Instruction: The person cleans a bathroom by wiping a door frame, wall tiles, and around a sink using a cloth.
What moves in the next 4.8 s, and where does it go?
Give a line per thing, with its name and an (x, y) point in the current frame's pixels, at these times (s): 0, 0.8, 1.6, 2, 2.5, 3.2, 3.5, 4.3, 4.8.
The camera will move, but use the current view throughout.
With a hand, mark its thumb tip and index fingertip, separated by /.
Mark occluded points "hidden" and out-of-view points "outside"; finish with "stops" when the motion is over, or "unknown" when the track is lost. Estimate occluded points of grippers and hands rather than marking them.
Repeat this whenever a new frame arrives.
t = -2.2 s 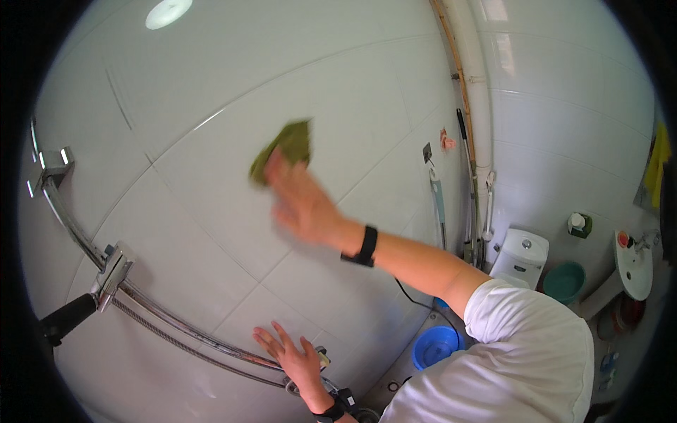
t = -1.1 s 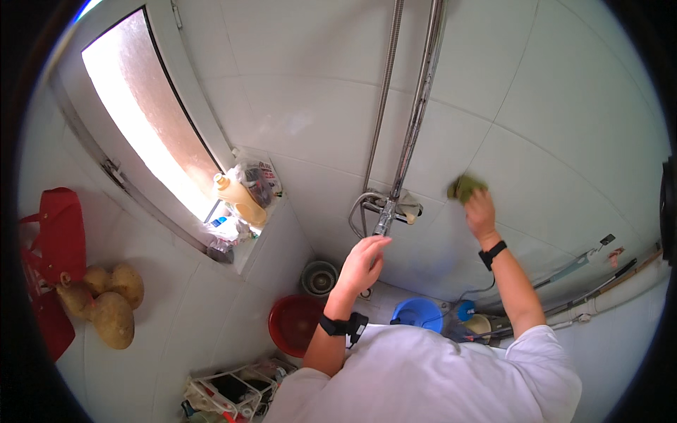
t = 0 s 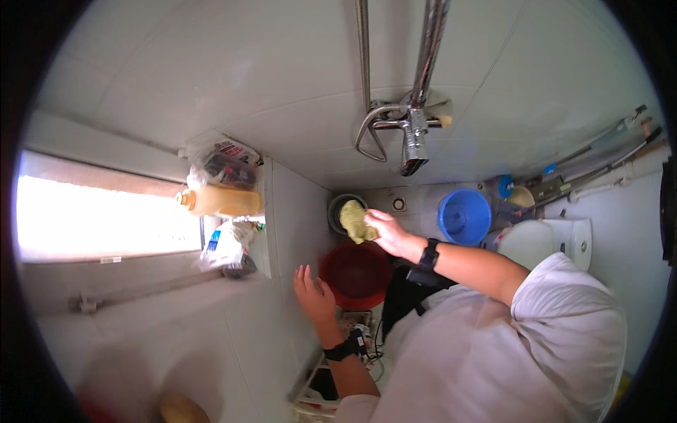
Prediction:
green cleaning cloth: (357, 221) (305, 193) (279, 178) (300, 189) (293, 184) (293, 181) (284, 172) (290, 166) (301, 122)
left hand: (318, 281)/(306, 267) (295, 255)/(270, 245) (292, 266)/(279, 255) (296, 261)/(285, 252) (296, 264)/(285, 251) (295, 268)/(285, 252) (294, 271)/(283, 253) (297, 267)/(285, 249) (297, 266)/(287, 249)
right hand: (358, 215)/(350, 212) (301, 190)/(302, 192) (267, 198)/(270, 180) (293, 194)/(296, 187) (282, 190)/(288, 181) (286, 177)/(284, 177) (308, 163)/(296, 156) (322, 149)/(304, 148) (334, 111)/(297, 121)

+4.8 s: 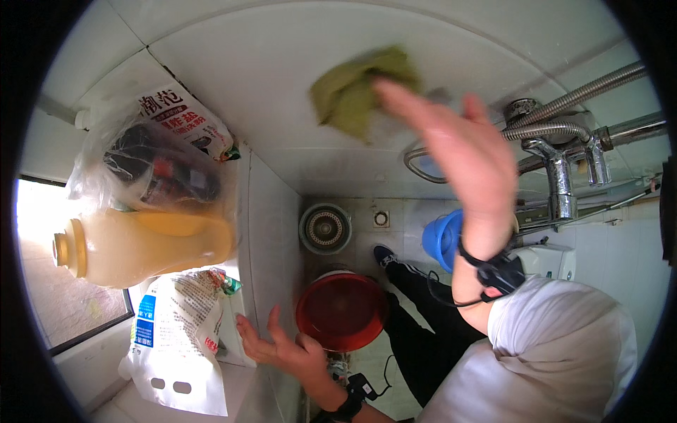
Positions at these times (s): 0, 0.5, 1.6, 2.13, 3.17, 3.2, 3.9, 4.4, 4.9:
green cleaning cloth: (358, 91) (310, 169) (294, 184) (285, 178) (290, 186) (291, 186) (279, 194) (271, 255) (264, 245)
left hand: (294, 339)/(275, 313) (291, 342)/(273, 313) (295, 335)/(276, 308) (293, 342)/(272, 318) (293, 342)/(270, 316) (294, 342)/(270, 316) (292, 342)/(266, 322) (295, 338)/(264, 313) (289, 327)/(255, 309)
right hand: (428, 91)/(354, 86) (363, 147)/(332, 140) (290, 189)/(289, 192) (281, 193)/(283, 184) (285, 188)/(287, 183) (285, 188)/(288, 183) (270, 198)/(271, 190) (271, 307)/(265, 270) (267, 324)/(256, 288)

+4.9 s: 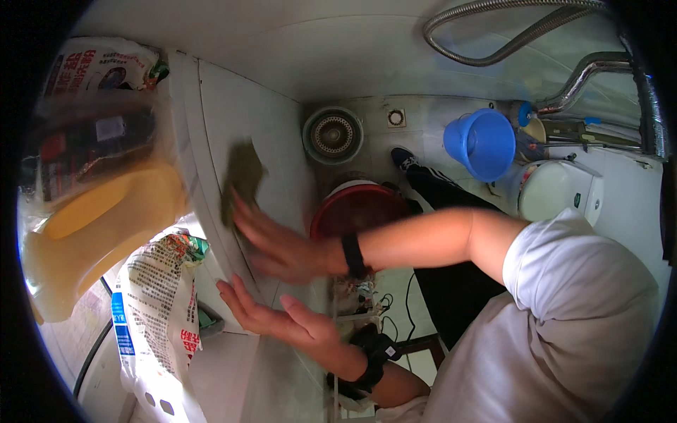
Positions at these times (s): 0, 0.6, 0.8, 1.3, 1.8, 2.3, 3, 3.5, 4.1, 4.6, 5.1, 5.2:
green cleaning cloth: (241, 180) (242, 113) (270, 211) (265, 188) (257, 241) (289, 260) (291, 263) (282, 275) (279, 314) (262, 278) (282, 266) (294, 253)
left hand: (282, 294)/(237, 276) (287, 344)/(260, 337) (294, 331)/(262, 331) (284, 330)/(240, 333) (299, 315)/(242, 319) (303, 316)/(245, 321) (305, 343)/(257, 351) (308, 388)/(280, 404) (317, 407)/outside (323, 408)/outside (329, 418)/outside (328, 411)/outside
right hand: (266, 279)/(243, 238) (245, 150)/(244, 121) (278, 273)/(272, 241) (261, 216)/(261, 188) (264, 283)/(246, 242) (293, 297)/(283, 264) (291, 306)/(284, 276) (302, 330)/(280, 305) (307, 357)/(278, 338) (294, 354)/(272, 325) (278, 295)/(281, 261) (292, 275)/(296, 253)

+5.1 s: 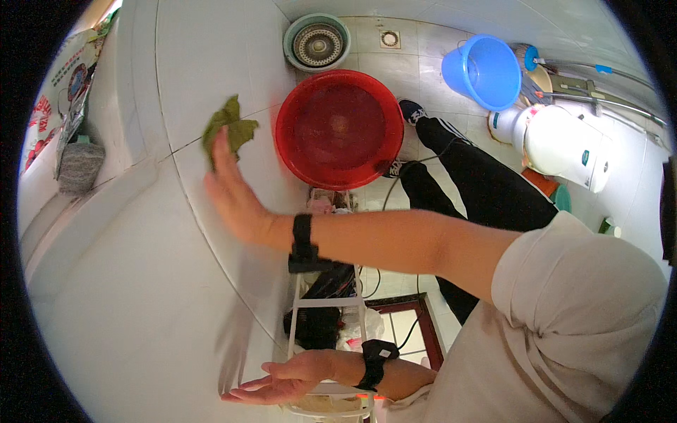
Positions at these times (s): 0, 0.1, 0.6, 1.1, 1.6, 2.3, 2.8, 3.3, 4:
green cleaning cloth: (228, 129) (252, 129) (223, 131) (264, 207) (187, 347) (150, 334) outside hidden outside
left hand: (258, 368)/(228, 392) (256, 355)/(224, 381) (264, 336)/(224, 384) (249, 336)/(220, 377) (322, 337)/(286, 336) outside outside unknown
right hand: (214, 163)/(231, 130) (243, 153)/(256, 136) (206, 172)/(221, 126) (246, 230)/(261, 200) (139, 332)/(158, 324) (243, 335)/(199, 350) (212, 416)/outside outside outside

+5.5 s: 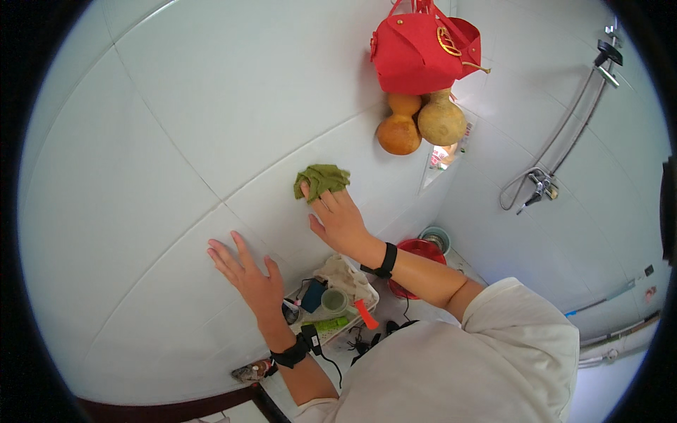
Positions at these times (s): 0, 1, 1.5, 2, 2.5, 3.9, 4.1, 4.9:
green cleaning cloth: (322, 181) (326, 164) (272, 203) (198, 83) (368, 95) (271, 233) (311, 54) (315, 128)
left hand: (260, 261)/(234, 232) (251, 274)/(231, 251) (228, 265)/(195, 262) (235, 255)/(195, 260) (234, 261)/(194, 263) (229, 302)/(202, 284) (231, 298)/(202, 280) (235, 287)/(198, 279)
right hand: (316, 218)/(305, 186) (305, 186)/(322, 144) (275, 245)/(278, 202) (181, 218)/(174, 165) (297, 96)/(349, 66) (286, 249)/(274, 222) (276, 105)/(296, 53) (284, 216)/(277, 175)

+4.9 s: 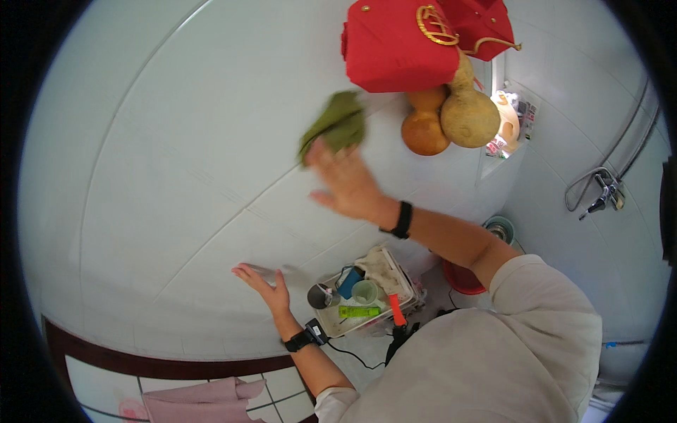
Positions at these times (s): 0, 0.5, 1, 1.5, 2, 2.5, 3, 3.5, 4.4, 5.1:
green cleaning cloth: (334, 126) (379, 174) (449, 173) (326, 228) (406, 174) (314, 138) (122, 184) (89, 48) (247, 309) (124, 240)
left hand: (275, 272)/(239, 265) (273, 273)/(236, 267) (271, 269)/(232, 265) (266, 278)/(229, 274) (261, 277)/(227, 276) (262, 285)/(240, 271) (213, 294)/(196, 286) (196, 311)/(182, 304) (223, 350)/(211, 343) (213, 336)/(202, 327)
right hand: (309, 214)/(299, 177) (345, 211)/(349, 181) (434, 178)/(455, 162) (342, 261)/(334, 229) (362, 219)/(388, 190) (281, 170)/(285, 118) (198, 270)/(168, 246) unknown

